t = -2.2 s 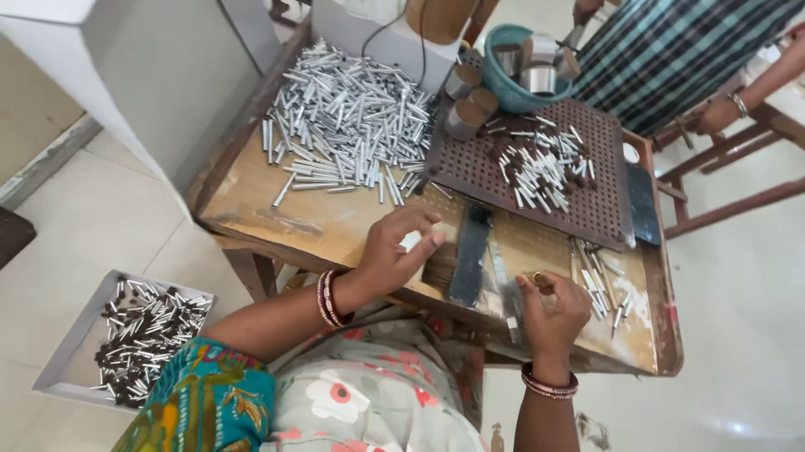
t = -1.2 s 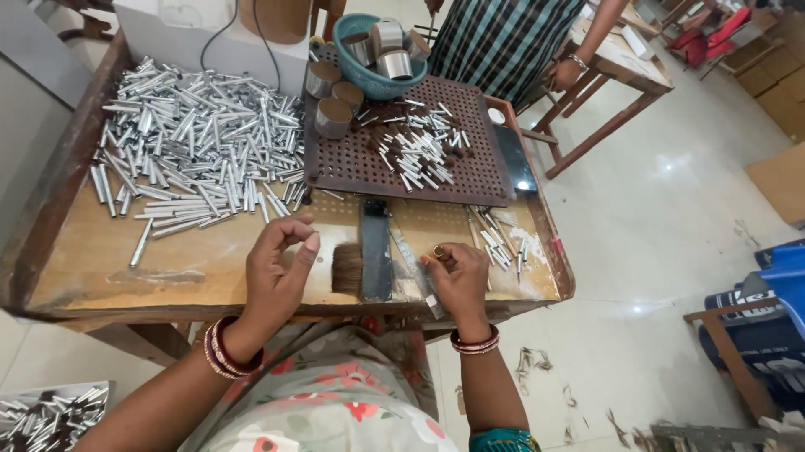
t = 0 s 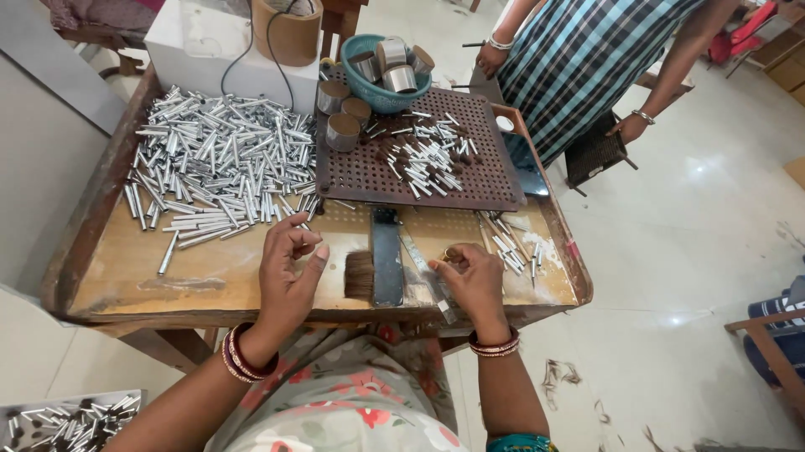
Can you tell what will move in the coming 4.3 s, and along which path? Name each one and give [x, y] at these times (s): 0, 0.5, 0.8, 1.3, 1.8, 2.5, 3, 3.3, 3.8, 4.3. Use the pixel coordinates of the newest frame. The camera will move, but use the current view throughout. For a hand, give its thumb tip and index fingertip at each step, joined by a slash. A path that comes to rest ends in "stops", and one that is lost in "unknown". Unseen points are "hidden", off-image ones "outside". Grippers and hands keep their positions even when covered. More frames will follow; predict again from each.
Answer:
short brass tube: [450, 256] [447, 279] stops
tuft of brown bristles: hidden [460, 263] [470, 295] [450, 294] hidden hidden hidden [419, 322] [413, 326] [406, 329]
silver metal ferrule: hidden hidden hidden hidden hidden hidden [390, 308] [401, 324] [401, 326] [392, 328]
left hand: [323, 248]/[316, 238] [340, 268]/[332, 259] [424, 292]/[421, 266] [440, 303]/[441, 296] [427, 310]/[425, 308] [258, 243]/[261, 238] [384, 319]/[385, 304] [389, 327]/[392, 315] [387, 330]/[392, 318] [388, 333]/[389, 322]
right hand: [433, 263]/[449, 256] [466, 254]/[469, 255] [493, 297]/[487, 297] [454, 324]/[456, 289] [446, 314]/[454, 311] [468, 305]/[473, 299] [440, 312]/[441, 303] [431, 324]/[428, 317] [418, 325]/[423, 320] [386, 364]/[402, 312]

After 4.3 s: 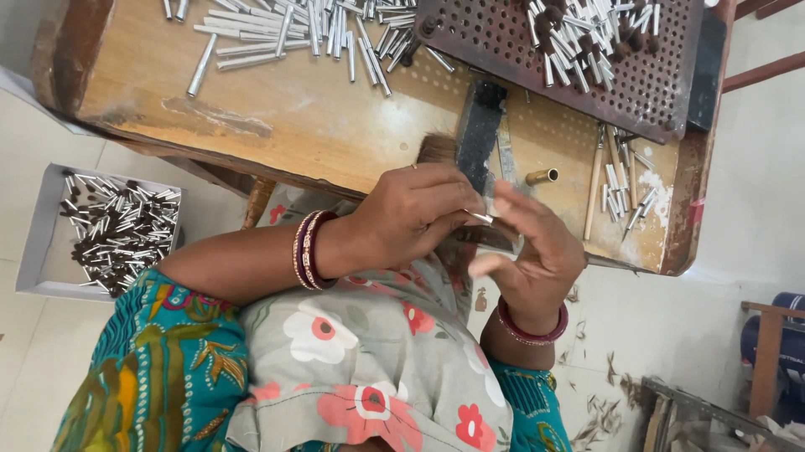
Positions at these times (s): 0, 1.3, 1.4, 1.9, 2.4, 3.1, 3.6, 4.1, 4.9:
tuft of brown bristles: [501, 226] hidden hidden [461, 169] [459, 175] hidden hidden hidden [535, 238]
silver metal ferrule: [479, 216] [464, 174] [447, 157] [443, 141] [438, 142] [452, 163] [489, 232] [480, 238] [522, 256]
thin wooden stick: [594, 186] [594, 186] [594, 186] [598, 163] [472, 212] [558, 179] [592, 177] stops
left hand: [471, 219]/[479, 209] [471, 195]/[475, 189] [451, 162]/[449, 160] [445, 154]/[447, 156] [439, 152]/[444, 148] [460, 178]/[445, 184] [481, 229]/[486, 208] [474, 205]/[470, 213] [489, 265]/[491, 236]
right hand: [472, 263]/[503, 203] [543, 175]/[557, 164] [596, 173]/[619, 170] [595, 186]/[606, 191] [500, 236]/[513, 237] [564, 211]/[574, 207] [482, 241]/[492, 228] [477, 255]/[488, 243] [522, 269]/[534, 264]

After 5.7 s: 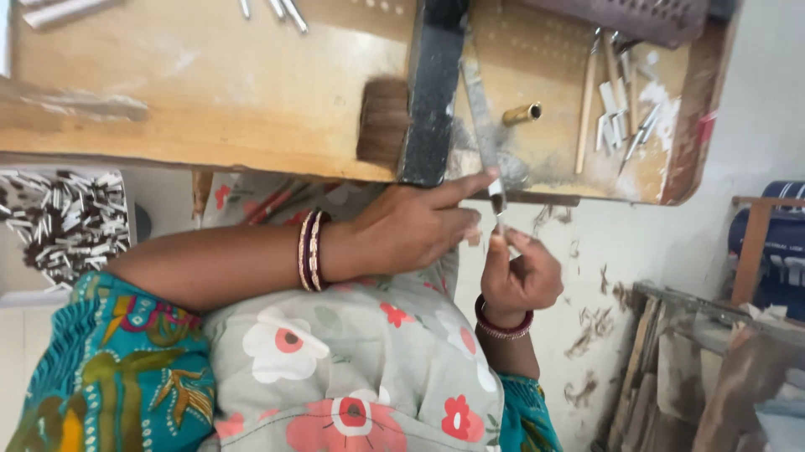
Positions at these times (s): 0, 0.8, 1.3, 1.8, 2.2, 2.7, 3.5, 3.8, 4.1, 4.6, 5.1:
tuft of brown bristles: hidden hidden hidden hidden hidden [391, 113] [438, 140] [460, 153] [485, 167] [560, 135] hidden
left hand: [465, 233]/[455, 222] [357, 53]/[356, 21] [409, 166]/[422, 50] [379, 138]/[380, 40] [351, 101]/outside [384, 136]/[380, 100] [449, 163]/[429, 165] [453, 184]/[443, 184] [467, 162]/[456, 165] [523, 148]/[528, 81] [523, 136]/[554, 88]
right hand: [499, 233]/[517, 233] outside [436, 163]/[456, 145] [536, 140]/[486, 59] [416, 117]/[426, 122] [402, 116]/[415, 118] [460, 164]/[481, 161] [463, 185]/[475, 167] [507, 188]/[531, 145] [590, 140]/[581, 140] [555, 121]/[553, 128]

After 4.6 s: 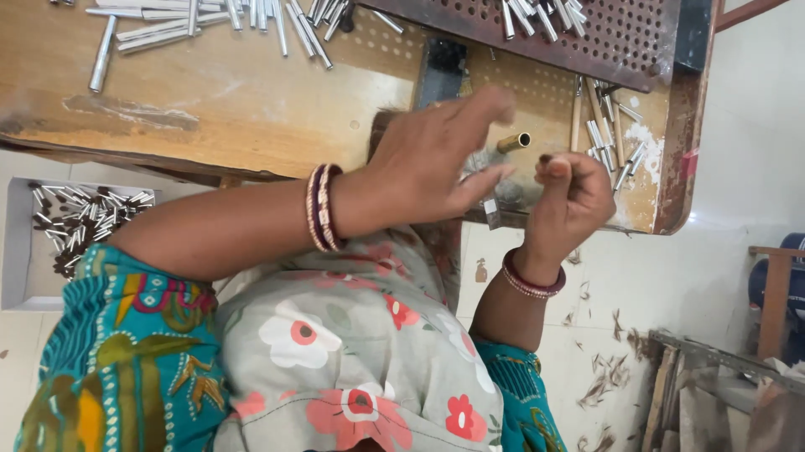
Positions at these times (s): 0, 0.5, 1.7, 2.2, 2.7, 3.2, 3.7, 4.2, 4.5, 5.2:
short brass tube: [512, 143] hidden [545, 142] [532, 139] [521, 138] [523, 144] [511, 141] stops
tuft of brown bristles: [546, 161] hidden hidden hidden hidden hidden [530, 141] [534, 192] [524, 181] [474, 203]
left hand: [509, 166]/[510, 110] [514, 162]/[539, 120] [393, 90]/[378, 88] [378, 100]/[370, 83] [366, 104]/[355, 102] [368, 115]/[355, 106] [383, 129]/[372, 112] [515, 194]/[506, 184] [511, 195]/[504, 190] [473, 188]/[467, 186]
right hand: [571, 164]/[565, 165] [541, 149]/[540, 155] [512, 140]/[533, 129] [505, 142]/[529, 141] [497, 143]/[517, 142] [500, 152]/[519, 147] [547, 134]/[548, 138] [560, 204]/[546, 197] [534, 226]/[541, 181] [483, 225]/[507, 163]

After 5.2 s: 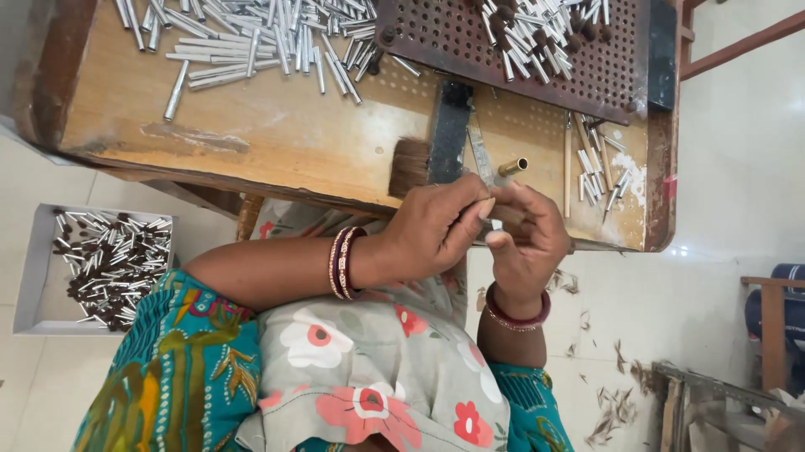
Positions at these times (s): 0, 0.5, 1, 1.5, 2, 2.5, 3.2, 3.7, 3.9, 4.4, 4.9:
silver metal ferrule: hidden hidden hidden hidden [479, 220] [476, 220] [467, 225] [467, 226] [472, 229] [476, 227] [449, 185]
left hand: [486, 208]/[481, 206] [474, 215]/[470, 212] [336, 72]/[336, 61] [332, 55]/[332, 50] [457, 220]/[469, 206] [454, 221]/[465, 206] [451, 228]/[460, 215] [456, 230]/[456, 217] [460, 236]/[460, 221] [431, 210]/[443, 204] [428, 183]/[437, 173]
right hand: [495, 239]/[514, 189] [485, 217]/[491, 215] [545, 217]/[545, 211] [552, 223]/[551, 215] [520, 235]/[509, 222] [503, 228]/[497, 217] [470, 269]/[494, 212] [474, 292]/[496, 207] [472, 299]/[509, 214] [498, 226]/[501, 222] [460, 208]/[475, 202]

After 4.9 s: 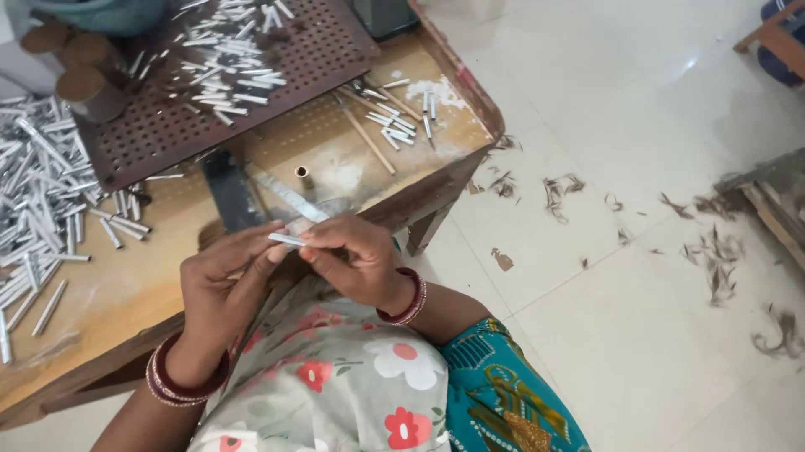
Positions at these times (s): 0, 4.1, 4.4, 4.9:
silver metal ferrule: [287, 240] hidden hidden [173, 273]
left hand: [272, 250]/[274, 237] [74, 284]/[69, 275] [117, 279]/[107, 285] [188, 276]/[183, 275]
right hand: [311, 247]/[314, 235] [450, 130]/[451, 115] [491, 128]/[491, 119] [385, 141]/[393, 135]

